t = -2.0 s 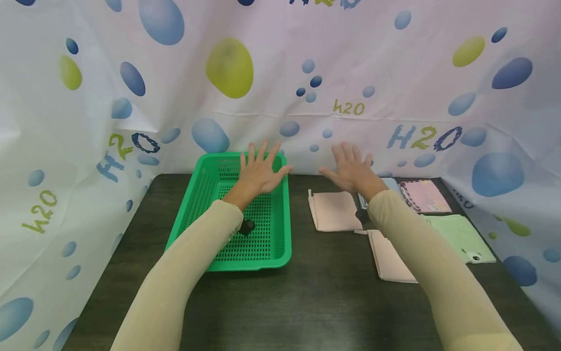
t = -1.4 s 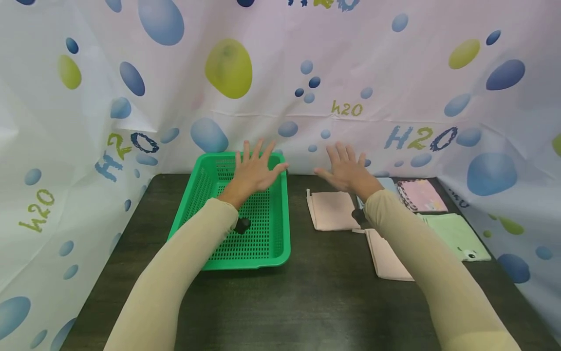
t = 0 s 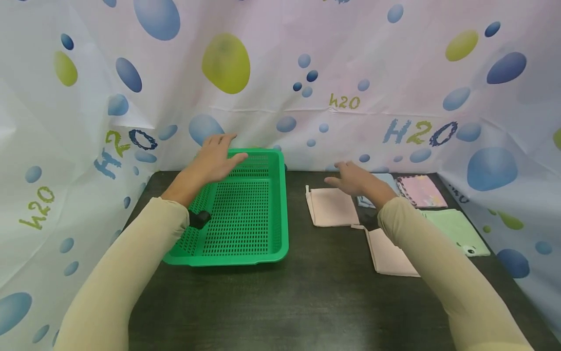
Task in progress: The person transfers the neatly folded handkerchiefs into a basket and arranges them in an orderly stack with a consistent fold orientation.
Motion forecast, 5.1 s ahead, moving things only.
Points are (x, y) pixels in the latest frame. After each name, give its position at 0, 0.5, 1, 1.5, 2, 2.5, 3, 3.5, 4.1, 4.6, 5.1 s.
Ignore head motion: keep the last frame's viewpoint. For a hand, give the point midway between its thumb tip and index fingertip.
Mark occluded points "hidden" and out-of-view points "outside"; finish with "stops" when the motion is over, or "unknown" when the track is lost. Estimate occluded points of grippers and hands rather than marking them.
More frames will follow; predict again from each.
plain peach folded handkerchief: (333, 207) (333, 207) (333, 207) (333, 207) (332, 206) (332, 206) (329, 202) (326, 201) (325, 196) (324, 184) (323, 171)
left hand: (240, 144) (225, 152) (208, 166) (191, 177) (185, 188) (184, 192) (184, 192) stops
right hand: (331, 171) (335, 183) (339, 192) (341, 198) (346, 202) (346, 202) (342, 199) (338, 194) (335, 188) (335, 175) (335, 161)

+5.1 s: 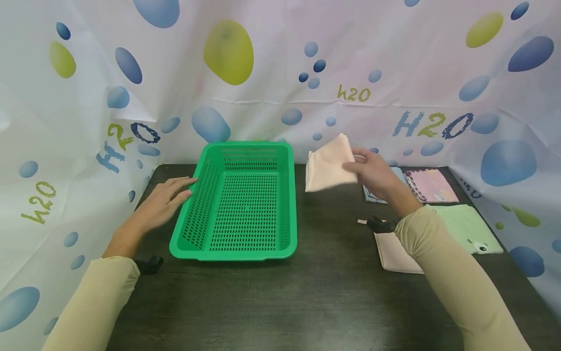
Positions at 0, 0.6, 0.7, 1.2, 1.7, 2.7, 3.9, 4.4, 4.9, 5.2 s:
plain peach folded handkerchief: (330, 166) (319, 148) (316, 146) (302, 142) (287, 139) (256, 145) (240, 161) (231, 168) (234, 172) (235, 176)
right hand: (344, 155) (332, 138) (329, 137) (312, 129) (294, 124) (265, 133) (249, 151) (241, 159) (243, 165) (246, 169)

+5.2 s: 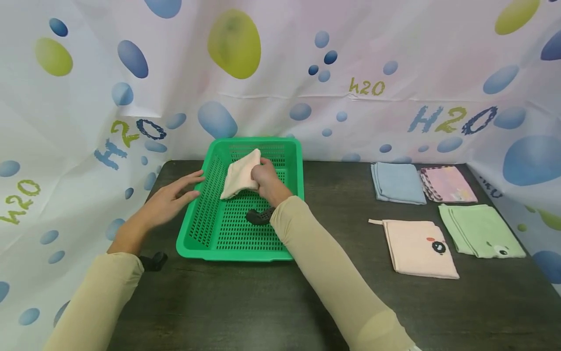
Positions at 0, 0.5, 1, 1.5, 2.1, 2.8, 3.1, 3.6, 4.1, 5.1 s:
plain peach folded handkerchief: (242, 175) (245, 182) (249, 185) stops
right hand: (253, 167) (254, 173) (254, 171) (245, 172) (242, 164) (245, 151) (249, 148) (259, 140) (276, 147) (319, 157)

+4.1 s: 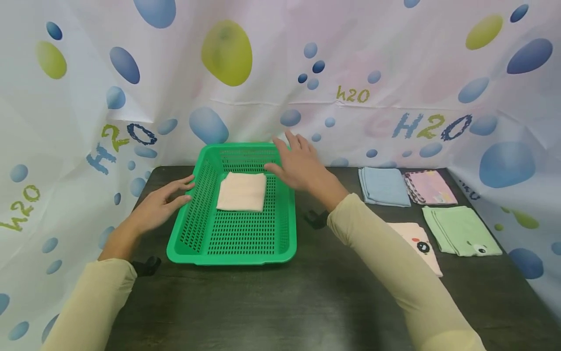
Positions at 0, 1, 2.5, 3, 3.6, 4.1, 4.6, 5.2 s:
peach folded handkerchief with black emblem: (419, 245) (419, 245) (419, 245) (419, 245) (419, 245) (419, 245) (408, 242) (405, 235)
right hand: (269, 151) (310, 160) (368, 179) (381, 191) (391, 209) (399, 225) (399, 232) (404, 232)

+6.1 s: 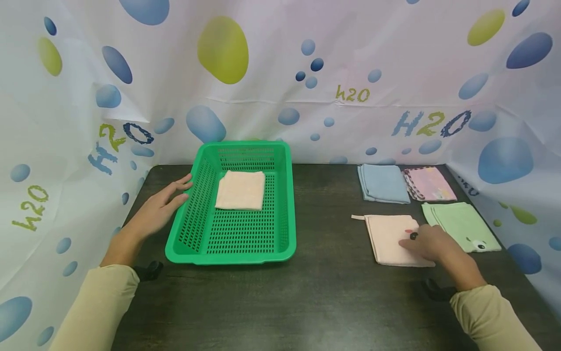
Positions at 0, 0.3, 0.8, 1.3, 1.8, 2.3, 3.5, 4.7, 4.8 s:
peach folded handkerchief with black emblem: (398, 240) (395, 236) (392, 235) (389, 232) (388, 227) (389, 217) (374, 192) (353, 175) (352, 174)
right hand: (412, 243) (412, 238) (411, 231) (407, 226) (406, 218) (405, 206) (390, 178) (370, 162) (368, 162)

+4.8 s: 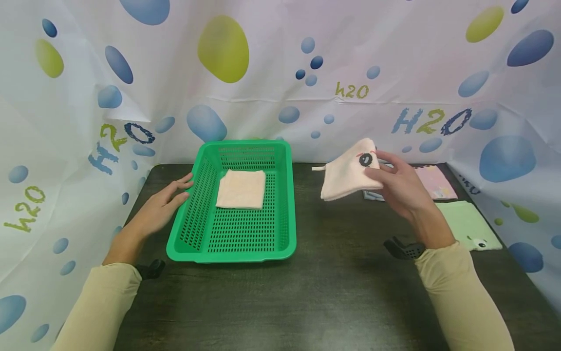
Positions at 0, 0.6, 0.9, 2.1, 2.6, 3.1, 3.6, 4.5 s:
peach folded handkerchief with black emblem: (352, 172) (336, 165) (329, 164) (300, 160) (289, 159) (279, 158) (270, 159) (255, 159)
right hand: (368, 160) (353, 153) (345, 151) (315, 147) (303, 145) (292, 148) (284, 151) (264, 149)

